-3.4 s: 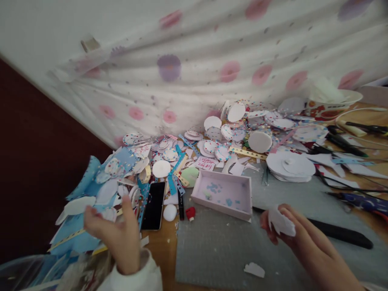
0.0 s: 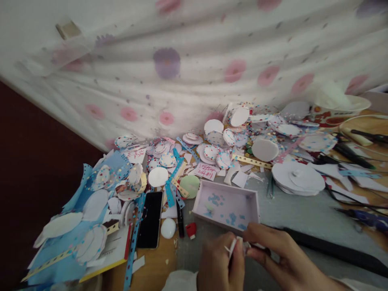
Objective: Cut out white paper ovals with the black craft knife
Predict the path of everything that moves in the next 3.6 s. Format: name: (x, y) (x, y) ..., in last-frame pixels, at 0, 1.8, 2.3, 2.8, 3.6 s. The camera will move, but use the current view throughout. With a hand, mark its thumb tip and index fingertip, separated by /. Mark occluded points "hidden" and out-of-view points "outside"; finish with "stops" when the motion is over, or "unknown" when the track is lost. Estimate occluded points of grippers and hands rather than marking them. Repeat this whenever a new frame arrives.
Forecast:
shallow white box with blue bits: (226, 207) hidden (282, 215) stops
stack of white paper ovals with pink mark: (209, 154) (209, 153) (206, 148) (211, 189) (212, 265)
left hand: (236, 242)/(241, 259) (201, 149)/(197, 147) (202, 142)/(198, 141) (205, 200)/(208, 203) (208, 260)/(209, 221)

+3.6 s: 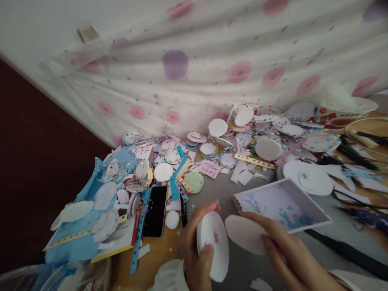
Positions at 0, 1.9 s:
stack of white paper ovals with pink mark: (213, 245) (201, 286)
single white paper oval: (247, 234) (216, 239)
left hand: (210, 240)/(211, 209) (194, 271)/(197, 263)
right hand: (261, 238)/(242, 216) (244, 264)/(242, 251)

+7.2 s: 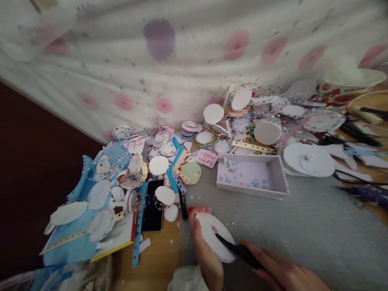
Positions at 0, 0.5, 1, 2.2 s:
black craft knife: hidden (248, 256) (269, 253) (292, 214)
stack of white paper ovals with pink mark: (216, 237) (217, 238) (227, 243) (247, 253)
left hand: (195, 218)/(199, 213) (197, 219)/(200, 215) (214, 226)/(216, 214) unknown

